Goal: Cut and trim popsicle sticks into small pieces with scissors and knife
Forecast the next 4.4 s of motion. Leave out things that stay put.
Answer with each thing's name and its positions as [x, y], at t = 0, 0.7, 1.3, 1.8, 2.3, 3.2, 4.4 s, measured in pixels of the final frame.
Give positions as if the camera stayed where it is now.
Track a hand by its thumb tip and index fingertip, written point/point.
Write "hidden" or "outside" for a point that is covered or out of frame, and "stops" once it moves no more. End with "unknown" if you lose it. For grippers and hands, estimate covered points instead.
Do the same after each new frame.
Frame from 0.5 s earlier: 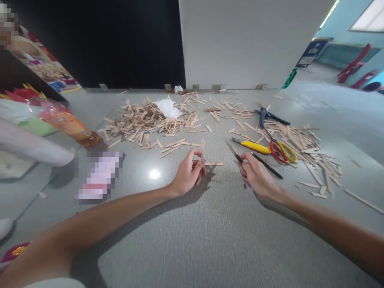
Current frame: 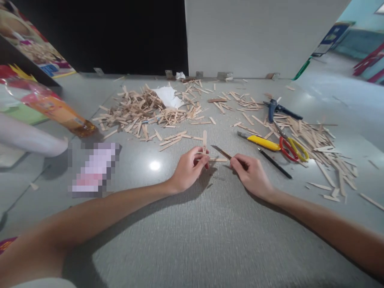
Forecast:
notched wooden popsicle stick: [205, 147] [208, 150] [210, 155] stops
gold metal tweezers: [229, 158] [225, 166] [224, 167] [225, 171] [225, 171] [221, 171] [229, 166]
left hand: [212, 155]/[207, 156] [210, 155]/[206, 170] [210, 159]/[202, 173] [208, 163]/[200, 174] [208, 163]/[202, 174] [208, 162]/[201, 174] [211, 160]/[209, 172]
right hand: [229, 159]/[235, 172] [225, 170]/[216, 159] [223, 171]/[215, 162] [224, 177]/[214, 166] [222, 177]/[212, 167] [220, 173]/[213, 162] [227, 169]/[215, 160]

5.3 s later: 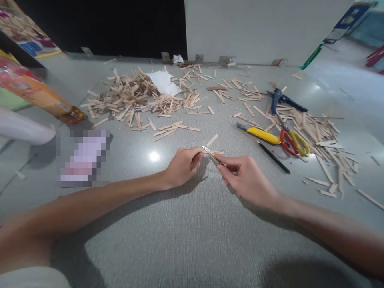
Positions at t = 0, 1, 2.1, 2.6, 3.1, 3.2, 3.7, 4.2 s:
notched wooden popsicle stick: [205, 148] [206, 144] [207, 154] [206, 156] [197, 146] [201, 146] [211, 152] [212, 158]
gold metal tweezers: [217, 162] [245, 140] [237, 157] stops
scissors with red and yellow handles: [287, 134] [287, 134] [287, 134] [288, 135] [301, 137] [284, 154] [249, 216] [248, 211]
left hand: [203, 152]/[199, 165] [211, 150]/[214, 149] [213, 155]/[205, 156] [211, 152]/[204, 153] [207, 144]/[202, 139] [210, 150]/[203, 134] [224, 166]/[215, 129] [217, 173]/[218, 135]
right hand: [217, 167]/[206, 156] [245, 144]/[234, 133] [287, 146]/[293, 154] [290, 142]/[287, 146] [281, 135]/[287, 146] [281, 159]/[268, 168] [264, 236]/[250, 243] [255, 232]/[251, 242]

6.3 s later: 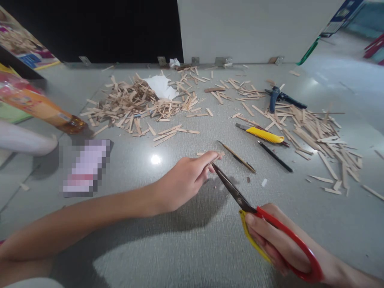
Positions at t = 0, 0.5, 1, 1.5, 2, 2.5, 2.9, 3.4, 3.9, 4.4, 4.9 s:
scissors with red and yellow handles: [251, 209] [251, 211] [249, 214] [246, 216] [245, 213] [244, 212] [249, 214] [248, 212] [250, 208] [246, 213] [245, 214]
left hand: [207, 168]/[220, 164] [220, 170]/[217, 160] [218, 174]/[221, 164] [218, 178]/[224, 164] [221, 176]/[217, 173] [221, 175]/[215, 173] [219, 178]/[215, 175] [211, 175]/[212, 176] [212, 170]/[213, 166] [216, 173]/[216, 171] [218, 176]/[217, 170]
right hand: [241, 209]/[271, 255] [263, 225]/[256, 249] unknown

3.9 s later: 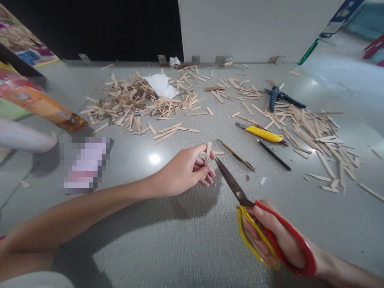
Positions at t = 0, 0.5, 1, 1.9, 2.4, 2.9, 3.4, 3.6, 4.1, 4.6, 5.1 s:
notched wooden popsicle stick: [207, 158] [210, 162] [210, 163] [210, 163] [209, 162] [208, 156] [207, 148] [210, 150] [215, 155] stops
scissors with red and yellow handles: [249, 205] [245, 210] [244, 211] [243, 210] [248, 208] [246, 203] [246, 205] [246, 207] stops
left hand: [212, 167]/[213, 164] [216, 171]/[216, 169] [218, 173]/[217, 167] [218, 175]/[214, 172] [212, 170]/[212, 172] [213, 157]/[216, 162] [208, 149]/[205, 163] [212, 158]/[217, 160] [218, 165]/[225, 161] stops
right hand: [245, 203]/[254, 242] [242, 211]/[255, 250] [239, 211]/[255, 248] [236, 208]/[251, 244] [235, 208]/[261, 248] [242, 204]/[253, 240] [244, 209]/[254, 243] [248, 213]/[254, 244] [240, 212]/[256, 239] [236, 212]/[257, 237] [236, 218]/[255, 233]

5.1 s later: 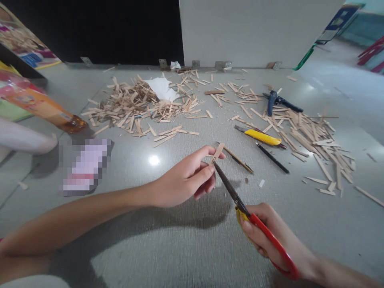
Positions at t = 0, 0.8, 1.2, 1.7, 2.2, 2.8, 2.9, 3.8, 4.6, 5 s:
notched wooden popsicle stick: [214, 158] [214, 160] [214, 160] [207, 172] [206, 177] [211, 169] [213, 166] [222, 190] [208, 156] [211, 161]
scissors with red and yellow handles: [245, 211] [246, 211] [246, 211] [244, 218] [248, 224] [248, 215] [249, 212] [256, 227] [252, 217] [249, 219]
left hand: [218, 167]/[225, 163] [223, 167]/[222, 164] [223, 167]/[222, 164] [220, 158]/[216, 173] [224, 160]/[222, 181] [224, 156]/[219, 173] [226, 159]/[222, 170] [229, 187]/[238, 199] [221, 154]/[213, 153] [220, 168]/[218, 159]
right hand: [236, 221]/[254, 236] [226, 223]/[255, 234] [224, 221]/[255, 234] [225, 221]/[257, 234] [230, 224]/[257, 240] [233, 213]/[259, 231] [235, 210]/[261, 229] [239, 219]/[264, 243] [258, 245]/[254, 246] [251, 239]/[256, 247]

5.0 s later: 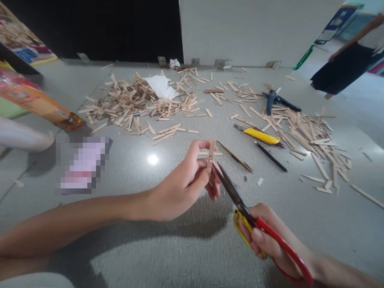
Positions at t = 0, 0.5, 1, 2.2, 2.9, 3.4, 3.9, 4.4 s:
left hand: [219, 166]/[217, 157] [221, 173]/[219, 157] [220, 172]/[218, 156] [216, 177]/[218, 164] [220, 170]/[216, 159] [222, 169]/[216, 160] [220, 176]/[216, 163] [219, 172]/[213, 162]
right hand: [249, 236]/[254, 244] [248, 230]/[253, 243] [241, 227]/[255, 241] [234, 212]/[257, 248] [244, 213]/[258, 242] [245, 218]/[251, 237] [240, 214]/[252, 240] [240, 215]/[253, 245]

